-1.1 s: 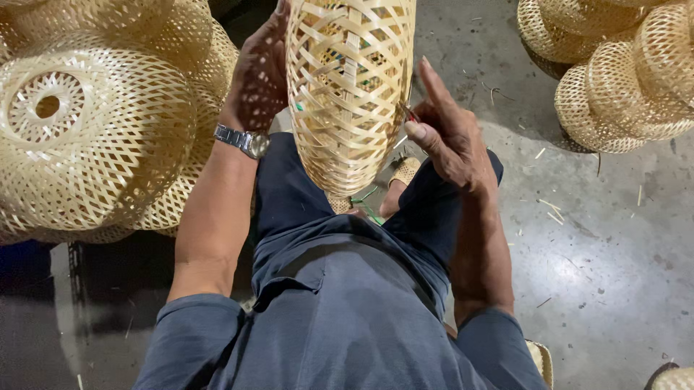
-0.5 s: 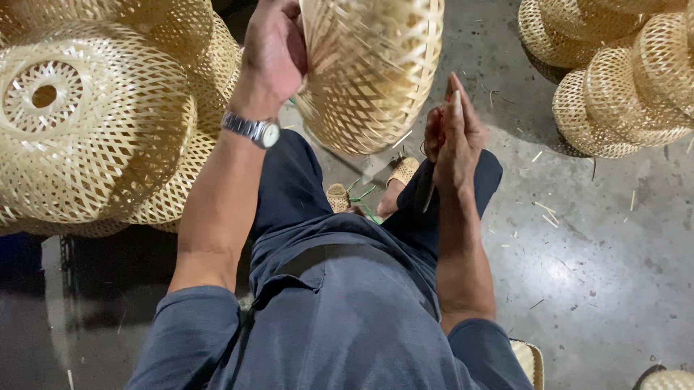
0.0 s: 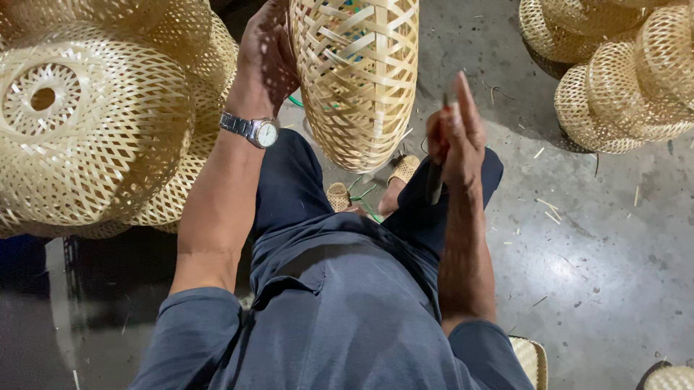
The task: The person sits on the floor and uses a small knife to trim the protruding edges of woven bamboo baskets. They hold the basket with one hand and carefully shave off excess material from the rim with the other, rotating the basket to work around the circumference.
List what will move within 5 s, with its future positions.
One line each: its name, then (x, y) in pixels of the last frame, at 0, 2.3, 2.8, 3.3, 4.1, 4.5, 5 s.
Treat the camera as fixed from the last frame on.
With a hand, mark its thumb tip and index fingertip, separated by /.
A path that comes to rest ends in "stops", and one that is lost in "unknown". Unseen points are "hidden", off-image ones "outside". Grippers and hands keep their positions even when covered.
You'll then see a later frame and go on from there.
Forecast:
round woven bamboo basket: (355, 63) hidden (316, 52) (322, 41) (304, 22) (291, 43) (267, 42)
small knife with red band: (440, 149) (426, 120) (411, 117) (441, 131) (417, 149) (419, 121) (412, 104)
right hand: (458, 109)/(460, 75) (399, 111)/(410, 95) (389, 110)/(394, 102) (427, 123)/(416, 126) (431, 138)/(407, 139) (414, 123)/(429, 94) (398, 108)/(436, 59)

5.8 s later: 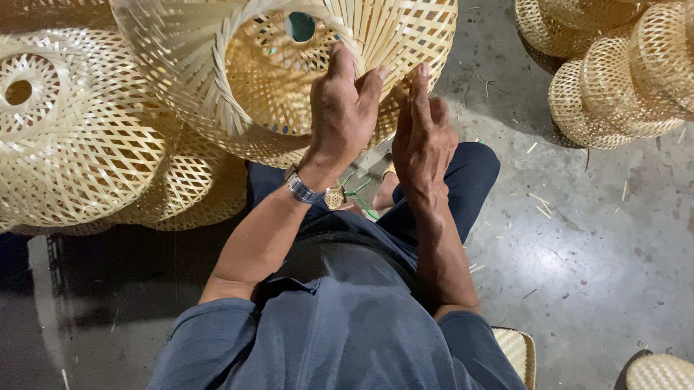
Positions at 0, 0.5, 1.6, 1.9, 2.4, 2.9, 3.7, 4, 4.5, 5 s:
round woven bamboo basket: (284, 43) (261, 51) (279, 59) (289, 60) (277, 56) (269, 59) (289, 66) (318, 64) (291, 63) (301, 82)
small knife with red band: hidden hidden hidden (462, 149) (409, 119) (405, 102) (475, 124) (443, 126) (416, 102) (443, 123)
left hand: (382, 69)/(363, 58) (376, 69)/(360, 55) (375, 81)/(363, 63) (372, 79)/(363, 62) (374, 80)/(367, 60) (374, 83)/(365, 58) (351, 74)/(343, 77) (356, 70)/(340, 87) (366, 68)/(353, 49) (346, 68)/(344, 73)
right hand: (405, 103)/(425, 69) (406, 108)/(425, 77) (438, 96)/(460, 67) (472, 94)/(512, 68) (392, 118)/(437, 73) (389, 110)/(428, 65) (498, 97)/(521, 77) (436, 118)/(472, 86) (402, 111)/(434, 63) (428, 102)/(429, 82)

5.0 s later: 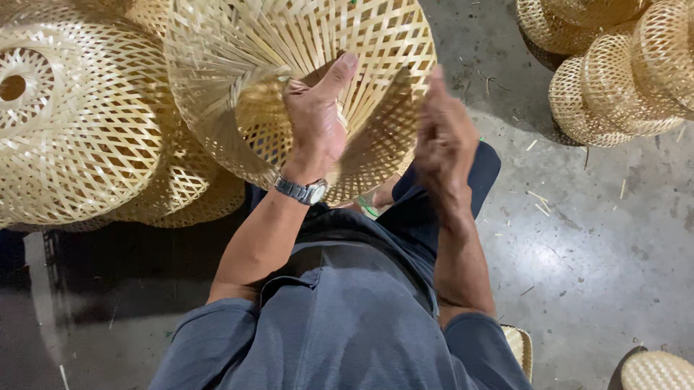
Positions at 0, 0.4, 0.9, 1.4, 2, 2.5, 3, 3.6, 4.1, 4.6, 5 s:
round woven bamboo basket: (301, 78) (307, 72) (281, 54) (286, 55) (301, 47) (310, 42) (299, 36) (295, 40) (299, 44) (324, 46) (316, 38)
small knife with red band: (445, 121) (460, 134) (429, 99) (451, 111) (443, 114) (475, 126) (440, 87) (442, 98) (452, 112) (522, 112) (458, 98)
left hand: (347, 64)/(345, 70) (341, 63)/(337, 66) (353, 70)/(346, 57) (359, 78)/(352, 66) (369, 71)/(356, 55) (356, 51)/(344, 60) (359, 60)/(356, 54) (363, 67)/(360, 58) (363, 72)/(349, 82) (350, 55)/(331, 66) (346, 62)/(341, 49)
right hand: (430, 100)/(431, 79) (456, 112)/(481, 84) (411, 106)/(457, 47) (415, 111)/(409, 64) (422, 112)/(436, 112) (468, 95)/(511, 65) (427, 100)/(465, 36) (429, 102)/(438, 57) (423, 111)/(430, 61) (537, 56)/(566, 25) (443, 104)/(488, 43)

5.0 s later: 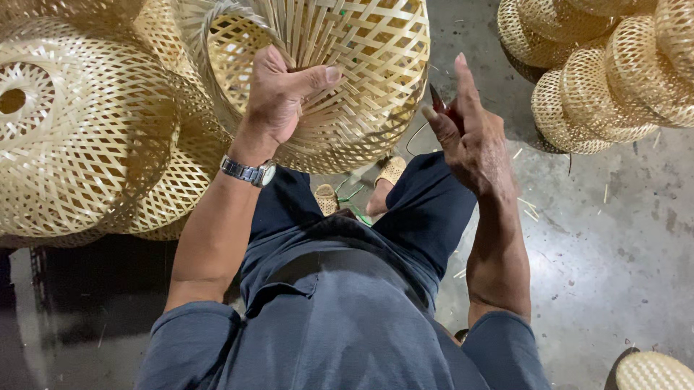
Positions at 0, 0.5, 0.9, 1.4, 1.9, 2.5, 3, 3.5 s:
round woven bamboo basket: (304, 54) (320, 71) (326, 81) (338, 76) (340, 79) (347, 99) stops
small knife with red band: (441, 108) (470, 128) (493, 145) (431, 135) (425, 126) (441, 141) (437, 139) (434, 137)
left hand: (333, 76)/(328, 64) (332, 87)/(299, 88) (308, 77)/(311, 60) (305, 82)/(318, 52) (308, 83)/(318, 56) (317, 90)/(325, 70) (317, 86)/(323, 74) (322, 87)/(328, 72)
right hand: (427, 114)/(467, 57) (422, 122)/(423, 82) (490, 95)/(510, 57) (412, 151)/(452, 79) (412, 140)/(424, 90) (424, 142)/(416, 113) (421, 140)/(423, 113) (414, 144)/(442, 86)

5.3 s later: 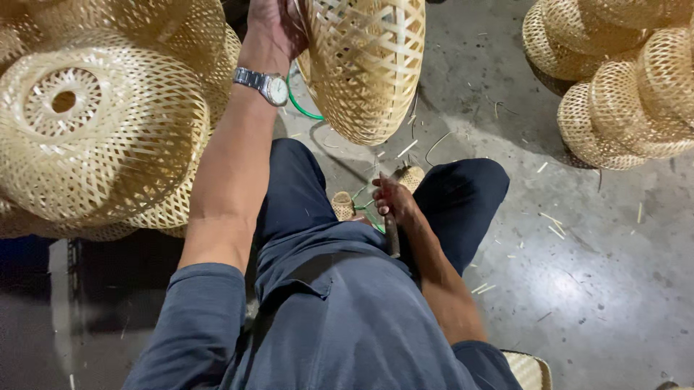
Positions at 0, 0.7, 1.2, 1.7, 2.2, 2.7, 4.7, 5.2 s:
round woven bamboo basket: (358, 41) (360, 48) (361, 54) (360, 59) (358, 65) (359, 73) hidden hidden
small knife with red band: (387, 211) (444, 114) (432, 111) (417, 106) (415, 106) hidden (447, 103) (444, 99)
right hand: (385, 174)/(374, 182) (436, 118)/(423, 111) (420, 115)/(428, 80) (409, 116)/(446, 69) (407, 116)/(446, 67) (406, 113)/(415, 77) (430, 105)/(476, 54) (426, 108)/(477, 50)

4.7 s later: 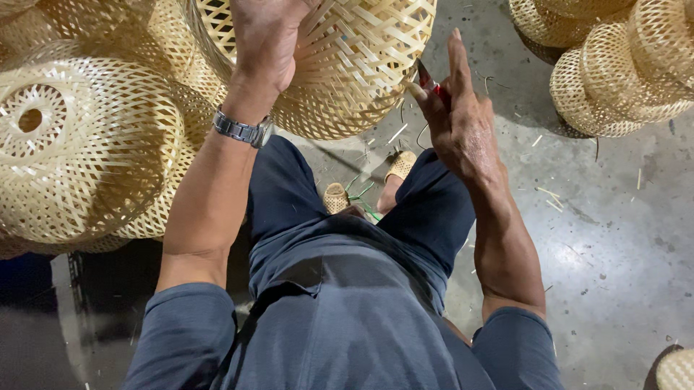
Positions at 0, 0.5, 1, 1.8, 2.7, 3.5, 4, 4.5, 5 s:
round woven bamboo basket: hidden hidden (301, 25) (317, 40) (271, 21) (316, 62) (283, 44) stops
small knife with red band: (434, 87) (430, 84) (422, 87) (420, 93) hidden hidden (424, 90) (422, 87) (414, 84)
right hand: (417, 91)/(461, 32) (412, 94)/(461, 29) (406, 99)/(451, 28) (400, 96)/(450, 37) (387, 115)/(393, 82) (440, 111)/(446, 87) (409, 103)/(453, 43) (409, 100)/(453, 39) (406, 102)/(426, 45)

